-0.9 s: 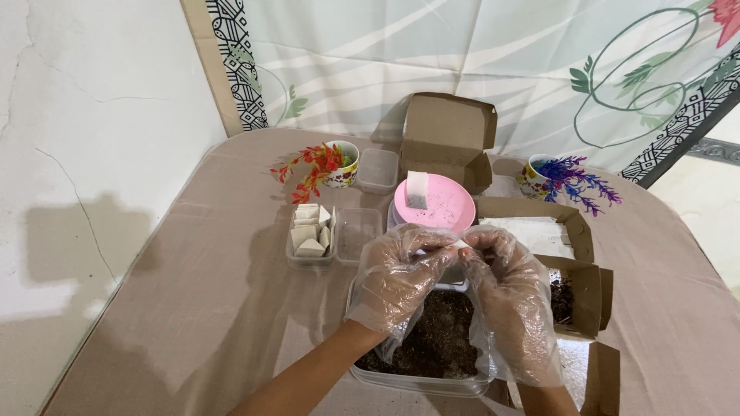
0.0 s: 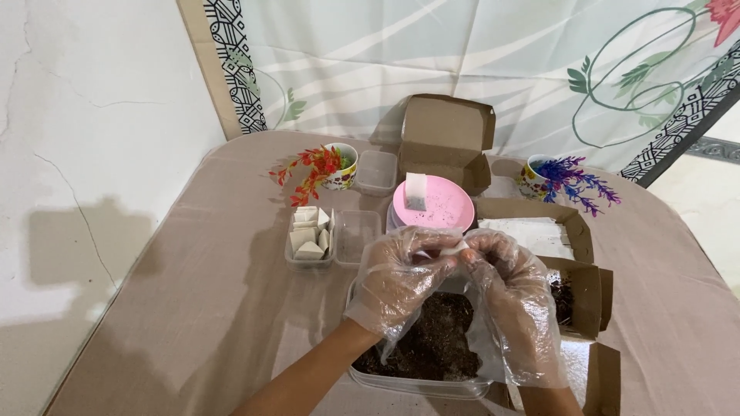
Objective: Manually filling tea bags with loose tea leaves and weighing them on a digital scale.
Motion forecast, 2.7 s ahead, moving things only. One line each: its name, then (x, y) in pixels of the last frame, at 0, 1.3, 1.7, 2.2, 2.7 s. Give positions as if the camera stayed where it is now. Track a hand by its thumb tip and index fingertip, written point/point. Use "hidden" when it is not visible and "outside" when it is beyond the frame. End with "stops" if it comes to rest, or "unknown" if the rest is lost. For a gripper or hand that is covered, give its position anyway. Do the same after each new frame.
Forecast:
left hand: (459, 262)/(456, 241) (436, 252)/(440, 245) (450, 262)/(449, 248) (447, 268)/(451, 245) (451, 263)/(444, 252)
right hand: (463, 252)/(459, 248) (461, 269)/(460, 258) (459, 266)/(461, 243) (467, 256)/(464, 252) (465, 256)/(458, 257)

